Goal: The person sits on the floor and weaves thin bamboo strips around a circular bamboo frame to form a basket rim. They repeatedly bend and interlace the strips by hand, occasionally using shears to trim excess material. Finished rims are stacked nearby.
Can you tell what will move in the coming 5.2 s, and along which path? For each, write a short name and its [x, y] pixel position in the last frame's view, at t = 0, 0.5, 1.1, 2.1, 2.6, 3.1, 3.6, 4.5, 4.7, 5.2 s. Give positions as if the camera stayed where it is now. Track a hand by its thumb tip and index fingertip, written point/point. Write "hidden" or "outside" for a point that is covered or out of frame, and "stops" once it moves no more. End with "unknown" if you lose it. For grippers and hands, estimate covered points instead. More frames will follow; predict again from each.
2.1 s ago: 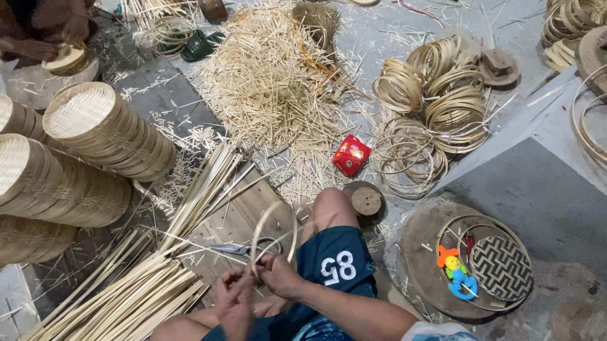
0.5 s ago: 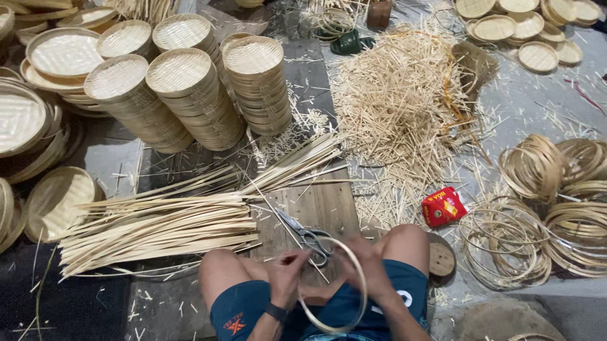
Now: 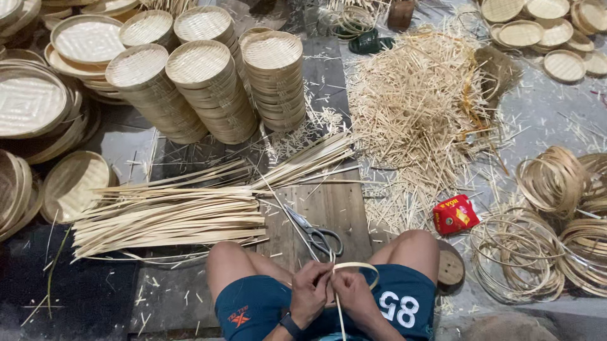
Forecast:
bamboo strip ring: [353, 278] [325, 248] [264, 256] [316, 308] [328, 291] [323, 266] [328, 283] [327, 270] [326, 270] [319, 249]
thin bamboo binding strip: [340, 317] [327, 285] hidden [324, 275] [330, 255] [336, 235] [341, 217] hidden hidden hidden
left hand: [327, 273]/[330, 266] [318, 259]/[319, 251] [286, 249]/[288, 238] [312, 238]/[323, 273] [304, 242]/[306, 263] [289, 227]/[289, 245] [305, 238]/[297, 257] [302, 228]/[301, 245] [302, 225]/[298, 244] [280, 218]/[285, 234]
right hand: [333, 280]/[336, 296] [334, 315]/[348, 321] [375, 248]/[377, 247] [318, 283]/[319, 274] [333, 250]/[333, 256] [350, 214]/[339, 235] [329, 231]/[351, 243] [358, 232]/[351, 253] [357, 230]/[355, 254] [361, 222]/[348, 236]

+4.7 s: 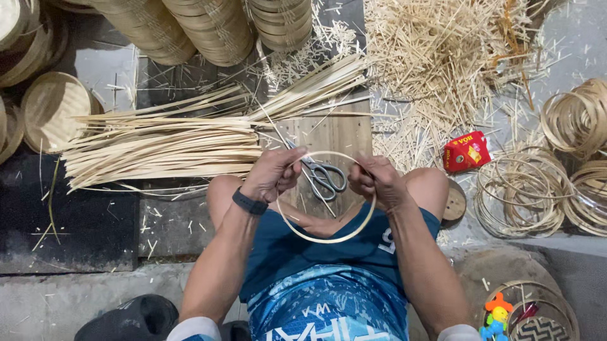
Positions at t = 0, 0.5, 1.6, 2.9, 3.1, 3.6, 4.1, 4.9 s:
bamboo strip ring: [326, 197] [319, 175] hidden hidden hidden hidden hidden hidden
flat bamboo rim strip: hidden hidden hidden [338, 180] [333, 188] [336, 243] [338, 243] [330, 230]
thin bamboo binding strip: hidden hidden [372, 189] [487, 178] [500, 176] hidden hidden [357, 219]
left hand: [300, 149]/[296, 169] [275, 141]/[282, 158] [216, 159]/[214, 148] [216, 201]/[217, 204] [203, 179]/[201, 174] [297, 178]/[289, 188] [306, 171]/[313, 178] [337, 202]/[334, 211]
right hand: [363, 155]/[358, 181] [368, 147]/[351, 161] [355, 169]/[349, 173] [479, 148]/[473, 146] [489, 158]/[474, 143] [370, 182]/[381, 193] [375, 168]/[375, 168] [343, 211]/[341, 203]

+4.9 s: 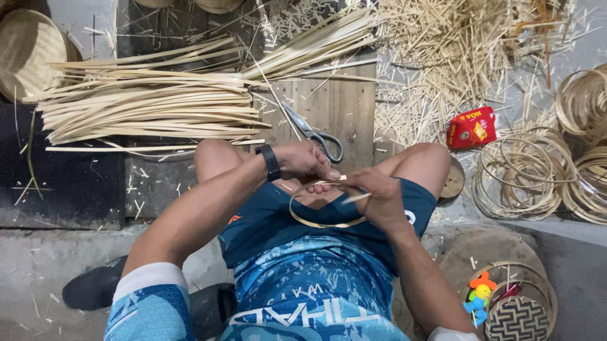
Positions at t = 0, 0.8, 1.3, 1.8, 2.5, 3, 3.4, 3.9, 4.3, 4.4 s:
flat bamboo rim strip: [327, 207] [349, 133] [345, 130] [359, 159] [367, 162] [304, 148] [349, 158] [315, 143] [357, 147] [358, 150]
thin bamboo binding strip: [357, 198] [356, 163] [352, 167] hidden hidden hidden hidden hidden hidden hidden
left hand: [336, 177]/[333, 186] [329, 157]/[336, 161] [321, 159]/[328, 155] [337, 178]/[342, 173] [332, 179]/[340, 182] [318, 181]/[324, 174] [329, 186]/[337, 183] [324, 183]/[333, 176] [331, 168]/[332, 153] [338, 164]/[337, 151]
right hand: [342, 188]/[342, 180] [378, 166]/[376, 167] [371, 181]/[372, 178] [346, 155]/[353, 148] [358, 170]/[354, 167] [331, 183]/[331, 175] [346, 173]/[343, 180] [337, 187]/[333, 172] [347, 158]/[339, 152] [338, 163]/[327, 152]

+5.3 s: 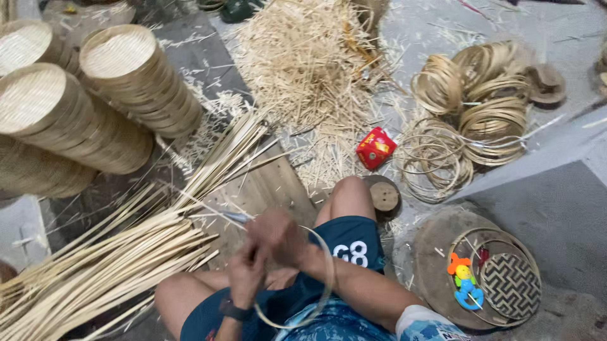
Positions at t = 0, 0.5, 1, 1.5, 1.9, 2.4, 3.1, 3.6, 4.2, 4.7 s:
flat bamboo rim strip: [292, 277] [228, 273] [263, 276] [262, 258] [303, 263] [292, 259] [307, 298] [304, 315] [283, 292] [264, 250]
thin bamboo binding strip: hidden hidden hidden hidden [312, 291] [319, 302] [288, 299] [265, 297] hidden hidden
left hand: [262, 248]/[262, 246] [245, 249]/[248, 245] [247, 250]/[250, 257] [235, 254]/[230, 256] [281, 272]/[279, 263] [286, 270]/[283, 264] [266, 263]/[272, 262] [253, 241]/[273, 267] [244, 259]/[243, 284] [213, 234]/[224, 250]
right hand: [253, 243]/[253, 230] [260, 255]/[259, 255] [258, 254]/[265, 245] [299, 217]/[296, 220] [292, 266]/[300, 282] [310, 301]/[325, 312] [286, 265]/[274, 254] [271, 286]/[267, 280] [277, 244]/[284, 258] [289, 197]/[282, 215]

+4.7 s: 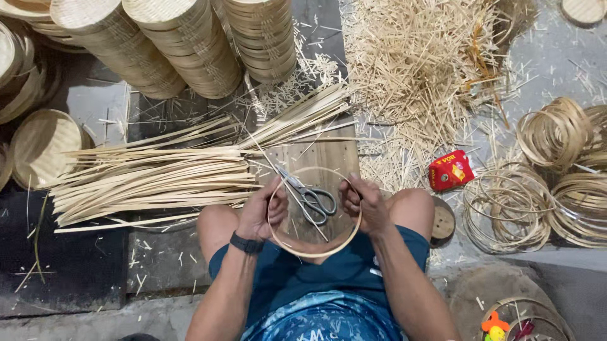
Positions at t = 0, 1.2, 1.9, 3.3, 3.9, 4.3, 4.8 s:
flat bamboo rim strip: hidden hidden [252, 209] [332, 259] [329, 265] [318, 255] [317, 252]
left hand: [274, 179]/[280, 197] [204, 204]/[207, 198] [280, 206]/[281, 197] [287, 182]/[295, 195] [297, 187]/[297, 202] [313, 216]/[314, 226] [325, 231]/[320, 240]
right hand: [357, 173]/[343, 187] [350, 199]/[341, 200] [334, 179]/[328, 177] [369, 189]/[377, 207] [366, 193]/[369, 190] [340, 235]/[323, 223] [337, 235]/[333, 226]

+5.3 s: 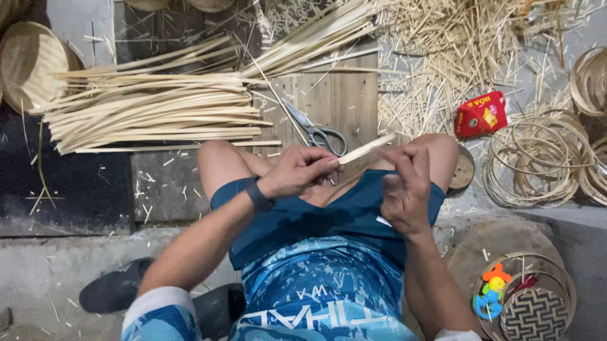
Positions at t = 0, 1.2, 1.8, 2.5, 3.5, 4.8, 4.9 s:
flat bamboo rim strip: [360, 152] [355, 132] [382, 162] [349, 124] [385, 173] [356, 187] [349, 192]
left hand: [334, 163]/[340, 168] [332, 162]/[340, 160] [354, 180]/[357, 188] [322, 139]/[331, 145] [348, 181]/[353, 184] [330, 153]/[328, 151] [332, 152]/[331, 150]
right hand: [371, 174]/[374, 153] [368, 171]/[368, 167] [356, 150]/[356, 149] [362, 163]/[356, 165] [345, 147]/[345, 153] [338, 144]/[337, 140] [337, 137]/[340, 133]

